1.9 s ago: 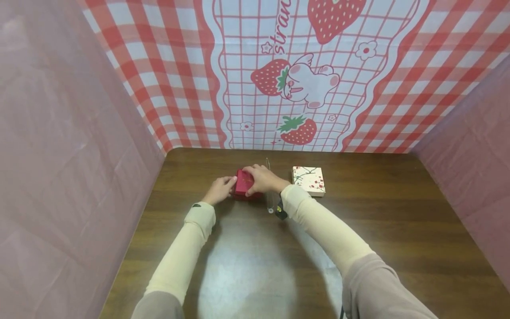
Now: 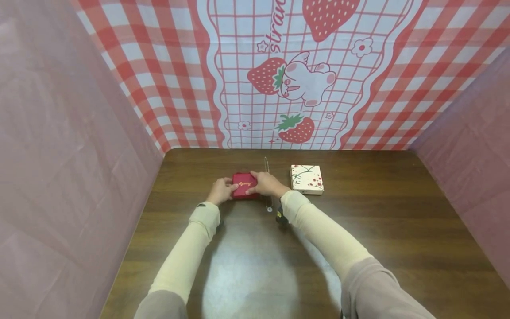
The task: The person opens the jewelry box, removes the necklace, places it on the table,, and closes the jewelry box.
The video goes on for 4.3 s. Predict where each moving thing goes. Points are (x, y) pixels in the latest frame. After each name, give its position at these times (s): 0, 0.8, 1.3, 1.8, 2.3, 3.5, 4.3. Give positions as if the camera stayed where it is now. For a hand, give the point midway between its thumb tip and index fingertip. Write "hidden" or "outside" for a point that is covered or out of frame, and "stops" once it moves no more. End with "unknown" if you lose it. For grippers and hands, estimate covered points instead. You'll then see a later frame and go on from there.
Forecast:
right hand: (253, 181) (253, 182) (253, 182) (252, 182) (252, 183) (252, 180) (264, 173)

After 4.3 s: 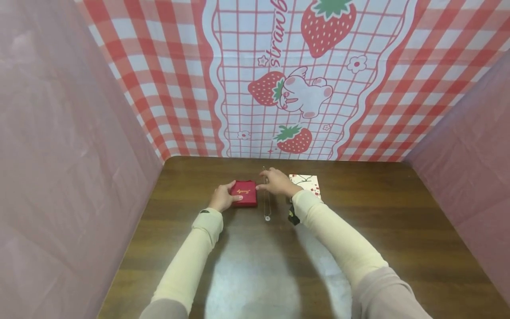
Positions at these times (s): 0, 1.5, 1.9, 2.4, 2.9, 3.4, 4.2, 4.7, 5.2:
cream floral box lid: (305, 186) (305, 186) (304, 188) (302, 188) (301, 191) (299, 195) (297, 201) (296, 205) (293, 207)
tan jewelry box base: (305, 200) (305, 200) (304, 200) (302, 200) (301, 203) (298, 207) (296, 214) (295, 218) (292, 220)
left hand: (244, 187) (244, 187) (244, 187) (245, 188) (248, 184) (257, 188) (275, 200) (281, 208) (282, 210)
right hand: (262, 181) (304, 179) (306, 186) (306, 186) (305, 190) (303, 194) (302, 201) (301, 205) (299, 207)

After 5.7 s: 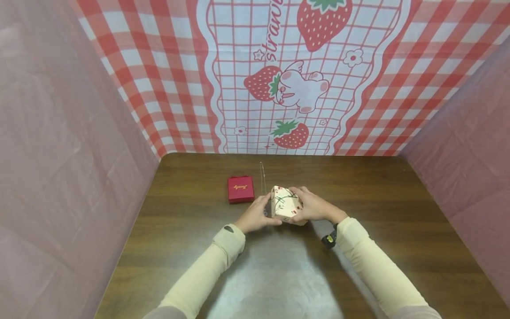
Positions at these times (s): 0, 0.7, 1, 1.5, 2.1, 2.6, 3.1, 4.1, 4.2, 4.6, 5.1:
cream floral box lid: (287, 204) (285, 205) (284, 205) (284, 203) (283, 203) (286, 202) (288, 203) (300, 231) (300, 234) (296, 245) (295, 247)
tan jewelry box base: (286, 216) (284, 217) (284, 218) (283, 218) (282, 220) (281, 216) (274, 207) (272, 195) stops
left hand: (281, 206) (279, 205) (281, 205) (279, 206) (279, 202) (279, 206) (275, 202) (269, 194) stops
right hand: (293, 204) (292, 205) (292, 205) (291, 204) (290, 204) (292, 203) (294, 204) (306, 230) (306, 233) (302, 243) (300, 246)

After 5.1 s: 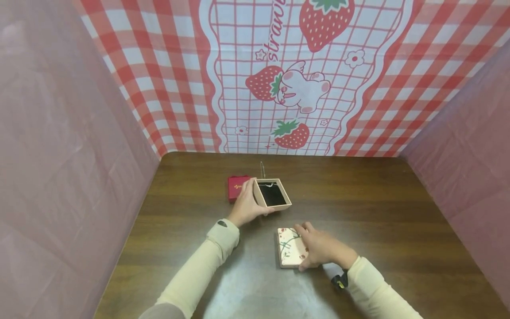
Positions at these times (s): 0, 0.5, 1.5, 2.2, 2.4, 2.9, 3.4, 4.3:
tan jewelry box base: (273, 195) (274, 196) (275, 197) (277, 199) (278, 199) (279, 200) stops
silver necklace: (270, 185) (271, 187) (273, 188) (277, 190) (277, 190) (279, 192) stops
black foam insert: (273, 195) (274, 197) (275, 198) (277, 200) (278, 200) (279, 201) stops
left hand: (270, 192) (271, 193) (272, 195) (275, 196) (276, 197) (277, 198) stops
right hand: (300, 246) (298, 242) (303, 219) (301, 208) (299, 206) (294, 203) stops

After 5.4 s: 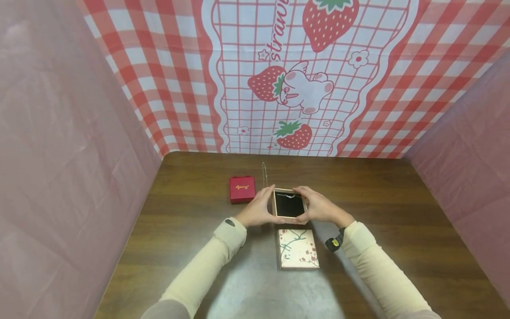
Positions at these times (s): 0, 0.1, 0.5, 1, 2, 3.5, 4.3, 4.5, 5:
left hand: (284, 202) (284, 201) (288, 200) (291, 201) stops

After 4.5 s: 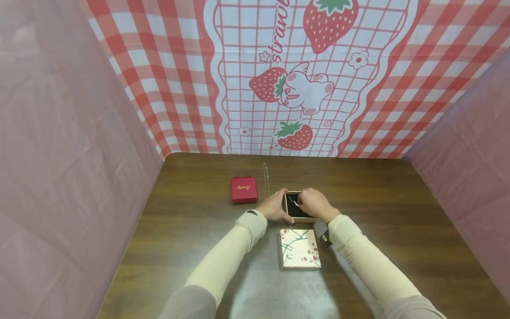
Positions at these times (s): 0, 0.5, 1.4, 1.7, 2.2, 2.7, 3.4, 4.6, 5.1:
silver necklace: (296, 204) (296, 204) (296, 199) (297, 199) (299, 197) (299, 194) (299, 191) (299, 189) (302, 186)
right hand: (306, 205) (305, 207) (302, 200) (303, 200) (307, 198) (307, 195) (307, 193) (307, 191) (309, 188)

